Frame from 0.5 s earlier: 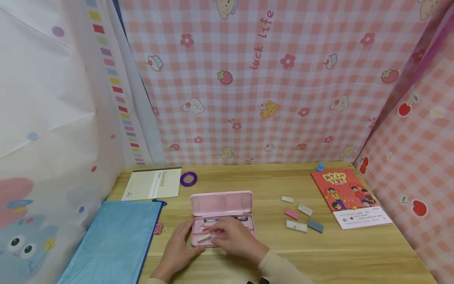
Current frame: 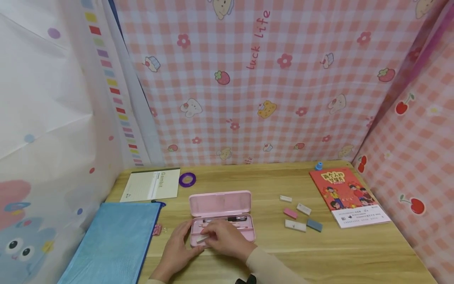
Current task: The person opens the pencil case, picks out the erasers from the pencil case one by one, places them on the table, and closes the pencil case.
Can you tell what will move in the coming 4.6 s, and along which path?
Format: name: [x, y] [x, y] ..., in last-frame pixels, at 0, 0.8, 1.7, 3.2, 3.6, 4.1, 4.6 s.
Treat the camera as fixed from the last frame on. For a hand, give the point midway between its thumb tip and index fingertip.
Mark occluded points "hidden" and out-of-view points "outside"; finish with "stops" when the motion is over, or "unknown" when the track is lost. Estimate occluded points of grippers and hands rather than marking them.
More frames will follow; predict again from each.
small white eraser with gray-green sleeve: [203, 239] [203, 238] [249, 232] [296, 244] stops
left hand: [199, 228] [199, 227] [200, 228] [199, 227] [200, 227] [196, 221] [193, 203]
right hand: [204, 233] [204, 233] [248, 228] [293, 237] [291, 238] [274, 216] [250, 193]

